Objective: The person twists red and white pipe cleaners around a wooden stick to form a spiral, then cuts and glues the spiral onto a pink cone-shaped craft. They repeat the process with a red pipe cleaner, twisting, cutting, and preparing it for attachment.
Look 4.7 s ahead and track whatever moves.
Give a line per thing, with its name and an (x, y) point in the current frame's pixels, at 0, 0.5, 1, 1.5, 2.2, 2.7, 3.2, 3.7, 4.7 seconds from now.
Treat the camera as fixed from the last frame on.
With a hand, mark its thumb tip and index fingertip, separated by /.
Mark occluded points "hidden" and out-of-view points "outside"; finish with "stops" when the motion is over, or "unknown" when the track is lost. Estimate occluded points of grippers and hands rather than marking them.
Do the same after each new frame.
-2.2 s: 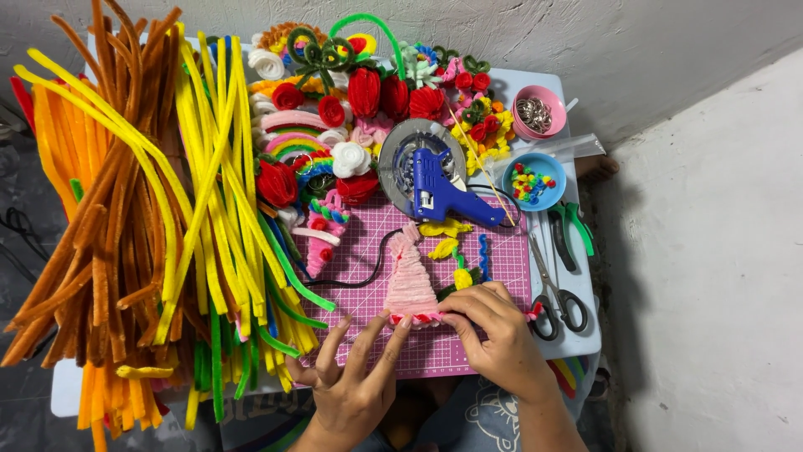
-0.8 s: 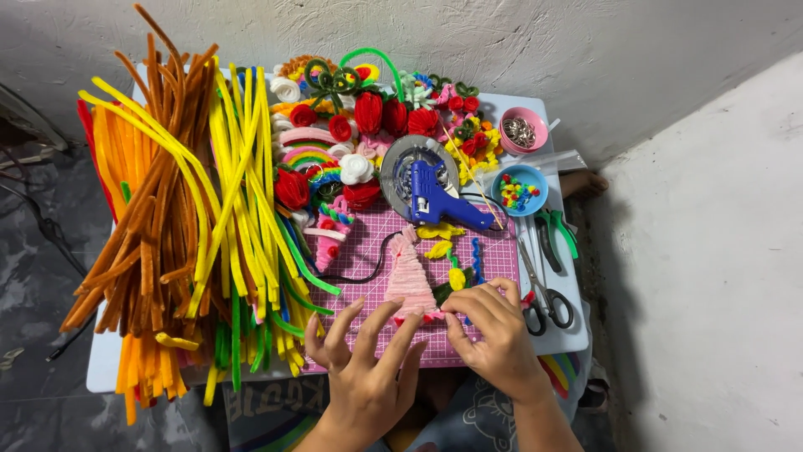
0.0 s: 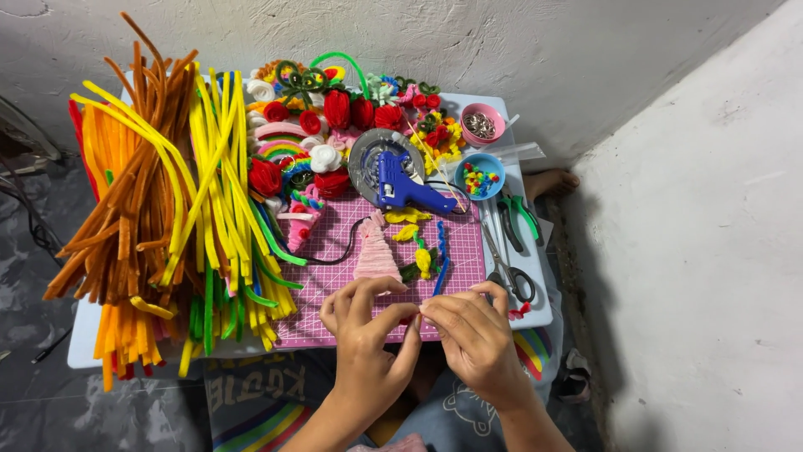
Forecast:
long red and pink twisted pipe cleaner: (423, 315) (426, 274) (423, 271) (459, 293) (459, 311) (454, 296) (458, 297) (457, 304) (457, 304)
black-handled scissors: (504, 269) (503, 278) (559, 307) (433, 373) (425, 355) (426, 335) (428, 335) (435, 344) hidden
left hand: (417, 317)/(420, 317) (368, 295)/(373, 294) (366, 288)/(371, 285) (401, 301)/(406, 300) (408, 309)/(411, 315) (407, 292)/(412, 300) (405, 290)/(409, 301) (398, 287)/(401, 277) (334, 322)/(336, 298)
right hand: (433, 313)/(422, 309) (504, 299)/(510, 273) (569, 343)/(571, 301) (416, 401)/(427, 357) (407, 365)/(408, 340) (411, 348)/(407, 312) (407, 339)/(409, 329) (418, 359)/(420, 344) (439, 229)/(422, 195)

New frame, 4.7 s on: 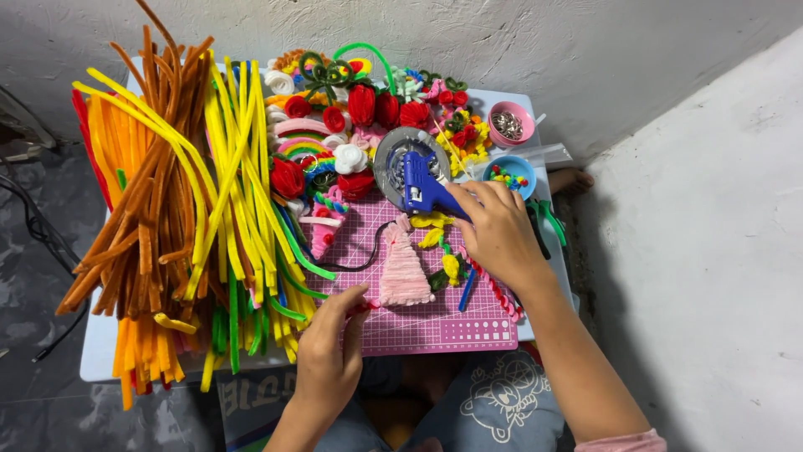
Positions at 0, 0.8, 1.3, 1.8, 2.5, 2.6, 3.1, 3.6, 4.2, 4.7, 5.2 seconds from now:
short red and pink twisted piece: (369, 305) (366, 304) (379, 247) (364, 236) (378, 203) (382, 208) (389, 218) (390, 219) (396, 225) (400, 227) (402, 230)
blue hot glue gun: (429, 190) (475, 146) (512, 159) (467, 182) (468, 190) (448, 199) (433, 219) (429, 217) (440, 211) (448, 208) (459, 207)
left hand: (362, 313)/(365, 288) (363, 311)/(357, 301) (378, 251)/(373, 244) (366, 243)/(353, 235) (367, 204)/(368, 196) (372, 206)/(372, 198) (384, 212)/(382, 200) (386, 214)/(384, 202) (394, 219)/(391, 207) (398, 223)/(396, 211) (399, 226)/(399, 214)
right hand: (463, 220)/(448, 186) (499, 173)/(480, 164) (500, 192)/(488, 173) (486, 201)/(468, 177) (489, 220)/(470, 220) (470, 240)/(451, 231) (446, 261)/(439, 248) (446, 247)/(442, 243) (450, 242)/(445, 238) (454, 237)/(451, 232) (458, 236)/(460, 229)

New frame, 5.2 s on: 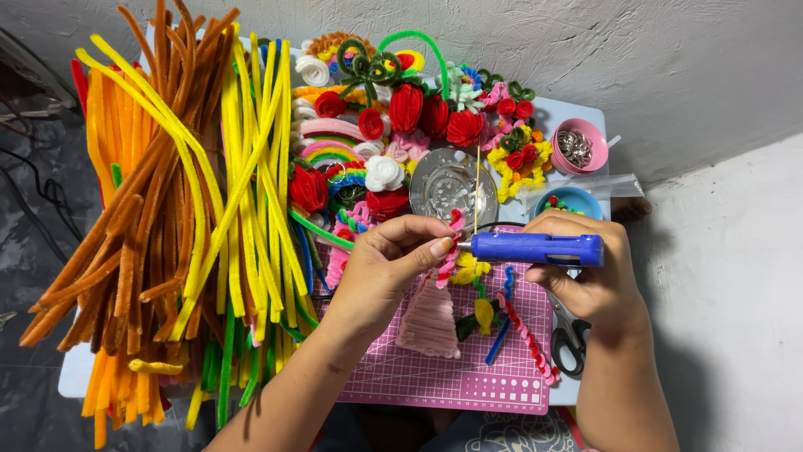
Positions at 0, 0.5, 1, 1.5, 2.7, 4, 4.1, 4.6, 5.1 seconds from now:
short red and pink twisted piece: (449, 247) (450, 248) (452, 249) (452, 251) (445, 248) (435, 240) (435, 217) (468, 270) (469, 290)
blue hot glue gun: (536, 249) (540, 245) (543, 239) (550, 235) (532, 202) (511, 202) stops
left hand: (447, 244)/(447, 228) (448, 242)/(444, 220) (450, 243)/(448, 221) (452, 245)/(451, 223) (445, 246)/(442, 221) (421, 255)/(431, 255) (425, 233)/(433, 233) (443, 274)/(450, 277) (425, 310)/(446, 304)
right hand: (518, 272)/(517, 258) (522, 263)/(520, 254) (533, 255)/(529, 250) (537, 250)/(536, 248) (519, 218)/(526, 192) (659, 183)/(650, 194) (644, 181)/(627, 191) (492, 221)/(478, 220) (497, 305)/(492, 304)

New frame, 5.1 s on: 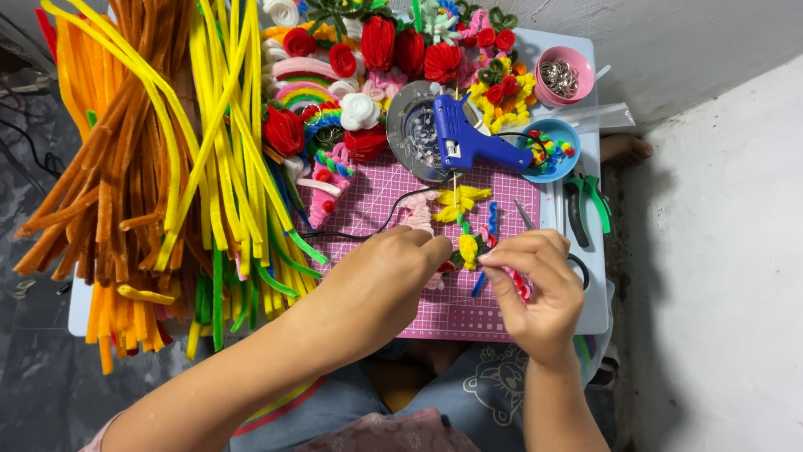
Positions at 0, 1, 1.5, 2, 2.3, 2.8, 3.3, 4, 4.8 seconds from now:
pink pipe cleaner cone: (420, 221) (420, 221) (420, 221) (420, 221) (420, 221) (420, 221) (420, 221) (420, 221) (431, 270)
short red and pink twisted piece: (451, 248) (455, 287) (432, 293) (433, 304) (432, 303) (431, 304) (433, 304) (436, 304) (428, 305)
left hand: (413, 272)/(433, 265) (424, 309)/(455, 261) (394, 315)/(389, 307) (393, 304)/(403, 299) (400, 302)/(403, 294) (397, 299)/(401, 296) (401, 303)/(403, 297) (407, 303)/(406, 298) (393, 303)/(398, 293)
right hand: (484, 263)/(479, 262) (467, 281)/(468, 296) (461, 298)/(463, 304) (459, 311)/(462, 316) (460, 310)/(460, 315) (460, 309)/(460, 315) (460, 309)/(462, 311) (481, 309)/(473, 304) (447, 305)/(468, 298)

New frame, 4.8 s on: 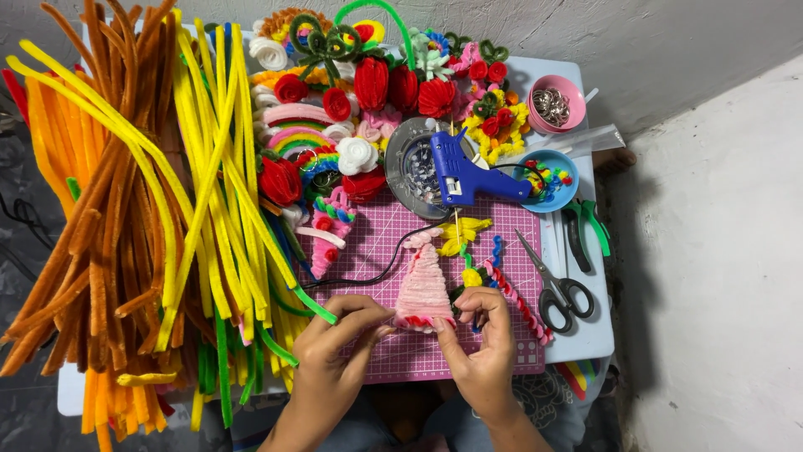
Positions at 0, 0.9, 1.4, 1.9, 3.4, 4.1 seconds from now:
pink pipe cleaner cone: (423, 290) (424, 283) (429, 281) (429, 281) (439, 279) (440, 273)
short red and pink twisted piece: (422, 323) (436, 321) (437, 315) (437, 315) (445, 312) (443, 308)
left hand: (386, 323)/(391, 313) (412, 340)/(430, 308) (425, 356)/(427, 315) (416, 355)/(419, 320) (410, 311)/(433, 300) (412, 315)/(442, 301)
right hand: (441, 320)/(461, 311) (468, 338)/(463, 321) (445, 352)/(457, 319) (450, 358)/(486, 324) (444, 349)/(471, 317) (445, 348)/(472, 316)

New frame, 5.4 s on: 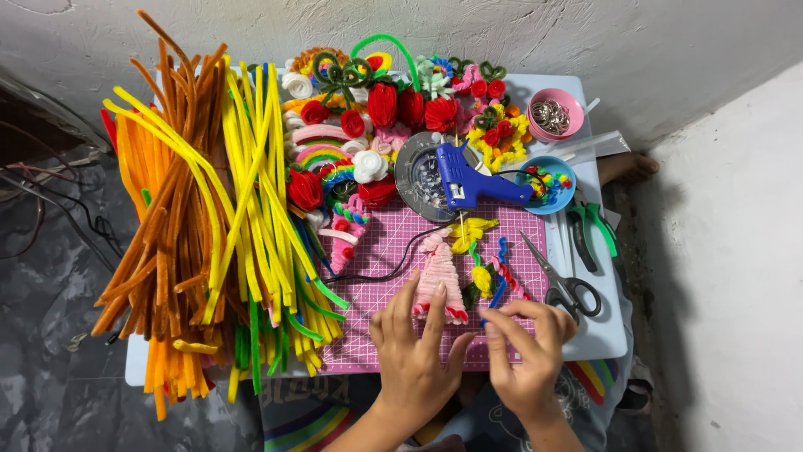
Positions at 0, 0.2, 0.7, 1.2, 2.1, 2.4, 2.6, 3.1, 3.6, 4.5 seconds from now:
pink pipe cleaner cone: (439, 282) (433, 282) (402, 313) (399, 325) (398, 304) (392, 309) (388, 324) stops
long red and pink twisted pipe cleaner: (512, 280) (512, 280) (512, 280) (512, 280) (523, 322) (529, 308) (502, 284) (501, 263) stops
short red and pink twisted piece: (442, 311) (439, 312) (392, 337) (373, 332) (377, 297) (369, 303) (366, 316) stops
left hand: (476, 328)/(441, 288) (450, 313)/(436, 272) (427, 348)/(367, 303) (400, 339)/(361, 292) (432, 351)/(422, 308) (436, 370)/(421, 326) (415, 383)/(422, 357) (169, 391)/(169, 384) (194, 393)/(172, 374) (159, 373)/(153, 367)
right hand: (492, 319)/(483, 310) (515, 308)/(504, 299) (497, 306)/(495, 294) (470, 313)/(455, 300) (510, 314)/(518, 298) (539, 305)/(530, 291) (510, 277)/(521, 255) (525, 302)/(520, 287) (533, 304)/(522, 291) (519, 300)/(507, 302)

